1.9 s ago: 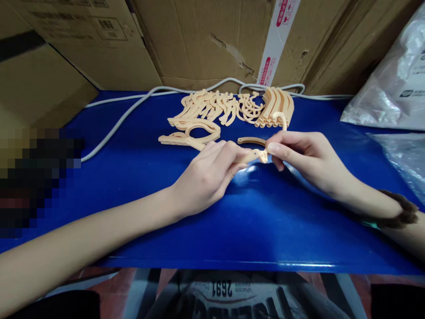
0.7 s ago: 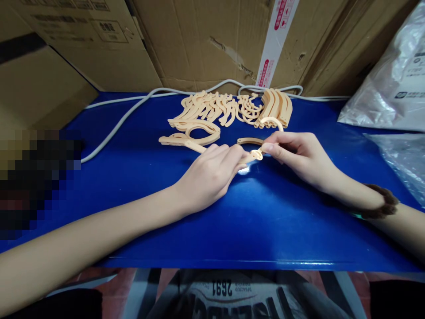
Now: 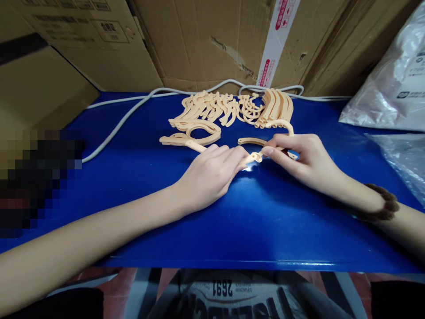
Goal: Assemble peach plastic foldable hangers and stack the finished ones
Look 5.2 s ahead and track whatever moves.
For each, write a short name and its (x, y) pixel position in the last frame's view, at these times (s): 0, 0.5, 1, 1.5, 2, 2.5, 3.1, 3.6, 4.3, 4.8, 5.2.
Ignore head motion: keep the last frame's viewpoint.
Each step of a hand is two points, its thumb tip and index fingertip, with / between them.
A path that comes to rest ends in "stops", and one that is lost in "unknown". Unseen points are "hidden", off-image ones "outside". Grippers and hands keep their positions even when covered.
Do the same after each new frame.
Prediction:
peach plastic hanger hook: (286, 127) (287, 130) (263, 125) (244, 126) (248, 127) (249, 129) (253, 136) (255, 137) (242, 128) (241, 130) (243, 131)
peach plastic hanger arm: (219, 155) (220, 155) (228, 170) (217, 183) (217, 181) (217, 180) (219, 183) (222, 183) (220, 180) stops
peach plastic hanger arm: (262, 142) (262, 142) (262, 142) (266, 146) (263, 149) (273, 153) (268, 173) (268, 182) (264, 174) (271, 164) (274, 163)
left hand: (245, 163)/(244, 162) (247, 165)/(243, 165) (254, 170)/(249, 169) (249, 158)/(245, 162) (248, 159)/(246, 164) (248, 156)/(251, 155) (249, 160)/(249, 160) (258, 179)/(248, 167) (251, 166)/(241, 159) (252, 154)/(243, 157) (246, 155)/(250, 159)
right hand: (263, 150)/(265, 160) (262, 156)/(265, 166) (266, 164)/(264, 138) (256, 160)/(245, 144) (257, 156)/(253, 144) (262, 151)/(259, 155) (253, 161)/(265, 164) (254, 168)/(260, 170) (246, 177)/(258, 171) (248, 170)/(256, 167) (248, 171)/(255, 167)

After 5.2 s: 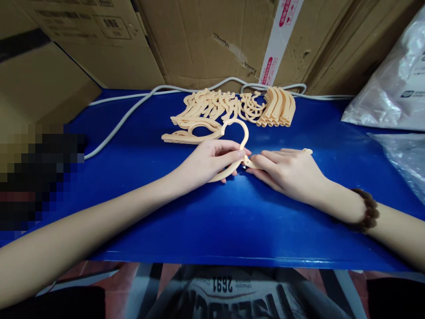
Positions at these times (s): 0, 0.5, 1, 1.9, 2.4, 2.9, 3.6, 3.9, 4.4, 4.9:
peach plastic hanger hook: (245, 129) (246, 130) (246, 130) (261, 139) (260, 132) (260, 128) (260, 131) (262, 132) stops
peach plastic hanger arm: (222, 175) (223, 175) (223, 175) (225, 179) (225, 175) (223, 171) (218, 170) (214, 168) stops
left hand: (249, 153)/(252, 158) (249, 153)/(252, 159) (248, 153)/(253, 159) (250, 162)/(252, 170) (250, 158)/(255, 165) (251, 156)/(254, 163) (249, 159)/(250, 168) (243, 162)/(245, 158) (245, 169)/(245, 158) (245, 171)/(247, 160)

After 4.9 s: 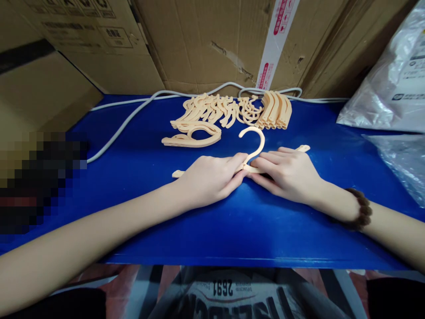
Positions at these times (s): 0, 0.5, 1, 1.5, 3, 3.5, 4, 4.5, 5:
peach plastic hanger hook: (262, 136) (254, 138) (253, 137) (258, 138) (255, 150) (254, 151) (251, 157) stops
peach plastic hanger arm: (212, 169) (213, 167) (220, 174) (240, 183) (255, 185) stops
peach plastic hanger arm: (278, 164) (261, 142) (263, 147) (270, 139) (258, 143) (257, 145) (254, 151) stops
left hand: (243, 173)/(245, 162) (244, 170)/(241, 165) (249, 179)/(251, 163) (250, 185)/(261, 171) (250, 186)/(250, 179) (250, 187)/(245, 181) stops
right hand: (248, 173)/(256, 172) (250, 169)/(264, 151) (268, 149)/(254, 148) (263, 149)/(265, 149) (268, 153)/(265, 158) (265, 153)/(264, 157) (261, 154)/(260, 157) (258, 156)/(257, 157) (251, 167)/(252, 163)

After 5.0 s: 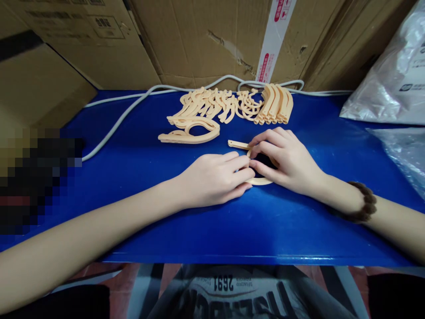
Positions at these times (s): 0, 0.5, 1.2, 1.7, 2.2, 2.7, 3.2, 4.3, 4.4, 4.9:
peach plastic hanger hook: (250, 153) (253, 147) (255, 140) (265, 128) (266, 133) (260, 134) (254, 142) stops
peach plastic hanger arm: (256, 182) (255, 172) (250, 166) (252, 166) (252, 165) (254, 166) (253, 175) (255, 167) stops
peach plastic hanger arm: (252, 148) (251, 143) (255, 138) (270, 124) (273, 126) (267, 129) (263, 135) stops
left hand: (249, 181)/(246, 177) (251, 174)/(243, 168) (247, 168)/(238, 165) (247, 167)/(242, 161) (246, 166)/(242, 161) (247, 168)/(239, 162) (233, 141)/(239, 132) (227, 127)/(227, 117) (205, 102)/(202, 99) (182, 92)/(176, 96)
right hand: (251, 163)/(252, 159) (250, 174)/(258, 169) (256, 165)/(262, 171) (251, 172)/(257, 167) (251, 170)/(258, 168) (254, 172)/(256, 171) (254, 177)/(259, 179) (251, 171)/(244, 162) stops

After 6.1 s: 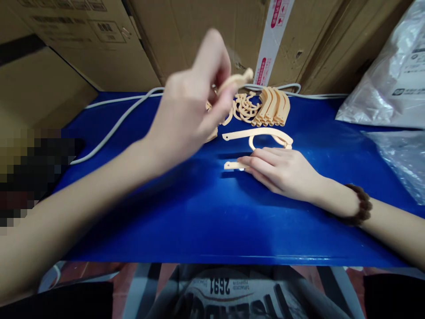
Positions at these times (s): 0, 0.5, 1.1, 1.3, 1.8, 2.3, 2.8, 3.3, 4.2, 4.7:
peach plastic hanger arm: (260, 131) (260, 136) (261, 131) (263, 130) (266, 125) (266, 125) (266, 126) (263, 131) (257, 139) (261, 132)
small peach hanger end clip: (234, 82) (234, 150) (230, 154) (228, 153) (226, 154) (224, 155) (225, 157) (227, 157) stops
left hand: (248, 82)/(232, 88) (234, 153)/(224, 163) (230, 156)/(226, 159) (227, 154)/(222, 161) (224, 153)/(216, 163) (222, 157)/(212, 167) (232, 164)/(214, 158) (233, 162)/(211, 158) (234, 164)/(214, 157) (230, 162)/(211, 161)

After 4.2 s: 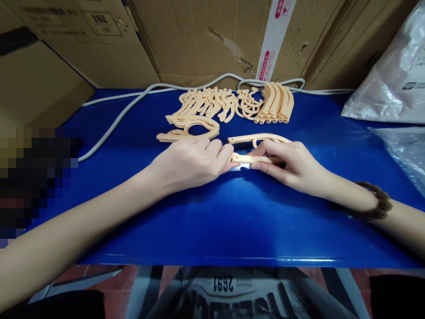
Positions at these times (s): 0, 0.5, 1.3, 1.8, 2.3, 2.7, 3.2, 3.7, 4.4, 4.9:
peach plastic hanger hook: (255, 142) (258, 138) (257, 136) (255, 130) (258, 122) (255, 133) (257, 144) (255, 137) stops
peach plastic hanger arm: (259, 159) (257, 161) (256, 163) (254, 157) (257, 148) (255, 147) (258, 174) (252, 188) (243, 196) (240, 193)
peach plastic hanger arm: (262, 136) (266, 130) (265, 127) (260, 123) (264, 115) (257, 124) (257, 136) (258, 129) (263, 131) (263, 131)
small peach hanger end clip: (232, 157) (231, 159) (227, 164) (229, 160) (224, 153) (223, 152) (229, 177) (221, 185) (225, 185) (227, 184)
left hand: (238, 163)/(217, 156) (234, 162)/(214, 160) (233, 163)/(215, 164) (235, 160)/(218, 161) (231, 152)/(217, 151) (230, 152)/(216, 150) (234, 171)/(222, 173) (233, 163)/(234, 161) (234, 165)/(242, 165) (235, 167)/(251, 163)
right hand: (253, 164)/(251, 163) (254, 166)/(252, 163) (253, 166)/(249, 161) (253, 162)/(248, 155) (259, 154)/(255, 145) (266, 143)/(261, 138) (262, 145)/(257, 149) (264, 145)/(254, 144) (261, 147)/(254, 143) (261, 147)/(253, 144)

